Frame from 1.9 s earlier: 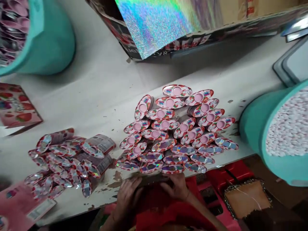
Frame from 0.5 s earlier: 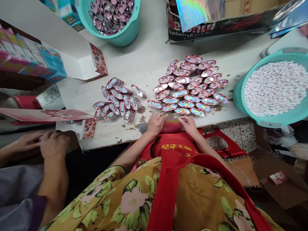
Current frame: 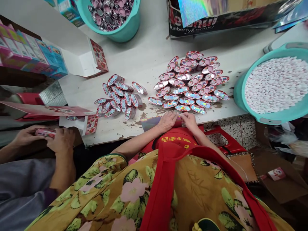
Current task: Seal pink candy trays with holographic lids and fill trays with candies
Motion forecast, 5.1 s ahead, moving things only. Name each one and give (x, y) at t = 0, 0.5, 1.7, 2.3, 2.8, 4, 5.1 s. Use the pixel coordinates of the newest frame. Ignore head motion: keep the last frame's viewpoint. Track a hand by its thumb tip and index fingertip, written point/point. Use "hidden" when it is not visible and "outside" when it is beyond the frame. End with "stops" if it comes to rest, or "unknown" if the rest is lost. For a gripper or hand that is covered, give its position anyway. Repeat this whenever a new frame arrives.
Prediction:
holographic lid sticker sheet: (161, 123) (161, 121) (168, 119) (164, 120) (165, 122) stops
oval holographic lid: hidden hidden hidden hidden hidden (181, 94) (183, 75)
left hand: (175, 119)/(179, 115) (179, 126)/(178, 129) (172, 80)/(171, 81) (170, 115)/(170, 116) (172, 117)/(175, 116) (177, 91)/(174, 93) (168, 118)/(169, 119)
right hand: (179, 113)/(180, 117) (179, 113)/(180, 116) (184, 85)/(185, 87) (180, 117)/(179, 111) (178, 118)/(178, 114) (183, 99)/(185, 103) (175, 118)/(173, 117)

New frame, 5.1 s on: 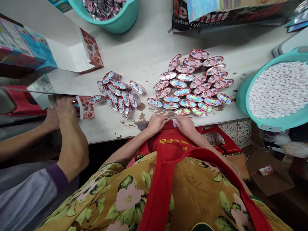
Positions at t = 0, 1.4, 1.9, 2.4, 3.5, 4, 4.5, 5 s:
oval holographic lid: hidden hidden hidden hidden (168, 115) (165, 95) (161, 94) (161, 94)
left hand: (168, 121)/(168, 122) (154, 89)/(154, 91) (156, 89)/(153, 91) (154, 118)/(157, 116) (166, 117)/(162, 118) (159, 98)/(158, 100) (158, 97)/(156, 97) (168, 117)/(166, 116)
right hand: (175, 121)/(173, 119) (168, 86)/(169, 88) (172, 78)/(173, 77) (173, 119)/(173, 120) (172, 112)/(171, 113) (172, 96)/(173, 97) (170, 88)/(172, 85) (187, 122)/(180, 116)

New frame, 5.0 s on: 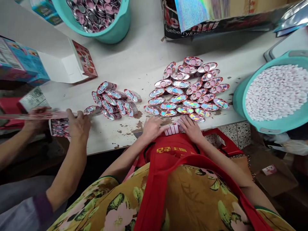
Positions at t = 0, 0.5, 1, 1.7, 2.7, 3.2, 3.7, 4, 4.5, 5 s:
holographic lid sticker sheet: (166, 131) (166, 134) (165, 131) (158, 132) (166, 130) (166, 130) (158, 132) (156, 132) (167, 131) (167, 131)
oval holographic lid: hidden hidden hidden hidden hidden hidden hidden hidden (159, 121) (180, 77)
left hand: (165, 124)/(163, 123) (160, 133)/(159, 132) (164, 128)/(165, 125) (161, 133)/(160, 133) (155, 86)/(156, 87) (152, 87)/(150, 85) (159, 127)/(161, 126) (160, 135)/(163, 134) (156, 120)/(151, 121) (173, 78)/(173, 79)
right hand: (185, 128)/(178, 122) (177, 117)/(178, 114) (176, 127)/(176, 127) (176, 126)/(176, 125) (171, 82)/(173, 82) (172, 79)/(175, 76) (166, 128)/(167, 128) (166, 126)/(167, 126) (163, 123)/(166, 124) (187, 80)/(189, 83)

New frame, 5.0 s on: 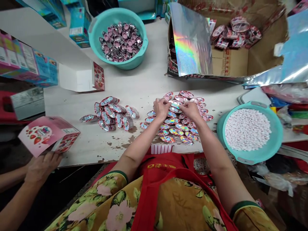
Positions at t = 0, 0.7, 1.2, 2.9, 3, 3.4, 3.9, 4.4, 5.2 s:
holographic lid sticker sheet: (159, 149) (159, 149) (145, 148) (156, 147) (156, 147) (148, 148) (147, 149) (158, 146) (158, 146)
oval pink candy tray: (167, 96) (169, 96) (159, 100) stops
oval holographic lid: hidden hidden hidden hidden hidden hidden (135, 141) (171, 113) (170, 116)
left hand: (170, 103)/(170, 104) (167, 97)/(167, 96) (150, 121)/(151, 120) (154, 98)/(151, 96) unknown
right hand: (181, 107)/(182, 109) (180, 108)/(181, 108) (153, 144)/(154, 144) (166, 100)/(169, 99) (165, 99)/(167, 97) (151, 145)/(152, 144) (148, 139)/(147, 137) (175, 117)/(177, 120) (169, 118)/(168, 116)

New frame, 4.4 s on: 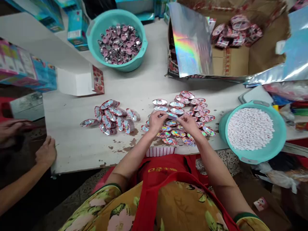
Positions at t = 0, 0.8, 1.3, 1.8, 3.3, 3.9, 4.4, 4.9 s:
holographic lid sticker sheet: (160, 151) (160, 151) (150, 148) (152, 150) (152, 150) (152, 150) (152, 150) (155, 149)
oval holographic lid: hidden hidden hidden (142, 142) (195, 102) (169, 99) stops
left hand: (166, 115)/(167, 116) (161, 109)/(159, 110) unknown
right hand: (177, 119)/(178, 122) (170, 120)/(169, 118) (150, 143)/(150, 144) (148, 137)/(145, 137) (198, 101)/(198, 100) (198, 102)/(197, 101) (198, 108)/(201, 107) (178, 134)/(178, 127)

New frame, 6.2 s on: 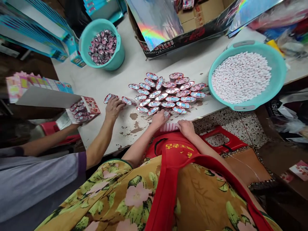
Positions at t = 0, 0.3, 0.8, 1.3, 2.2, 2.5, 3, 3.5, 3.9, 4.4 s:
holographic lid sticker sheet: (168, 127) (166, 124) (162, 125) (163, 124) (169, 123) (169, 123) (169, 123) (161, 125) (158, 122) (165, 120)
oval holographic lid: hidden hidden hidden hidden (169, 92) (171, 85) stops
oval holographic lid: hidden hidden hidden hidden hidden hidden hidden hidden (150, 118) (161, 105)
left hand: (166, 117)/(163, 111) (152, 113)/(155, 110) (156, 117)/(157, 115) (158, 127)/(161, 124) (163, 90)/(163, 91) (165, 84)/(165, 86) (160, 89)/(160, 91) (155, 125)/(159, 121) (149, 121)/(148, 123) (158, 102)/(155, 105)
right hand: (176, 125)/(178, 125) (177, 122)/(179, 122) (165, 123)/(166, 123) (164, 120)/(165, 122) (174, 92)/(175, 95) (176, 85)/(177, 87) (170, 89)/(173, 90) (160, 120)/(161, 122) (159, 117)/(159, 119) (162, 106)/(167, 110)

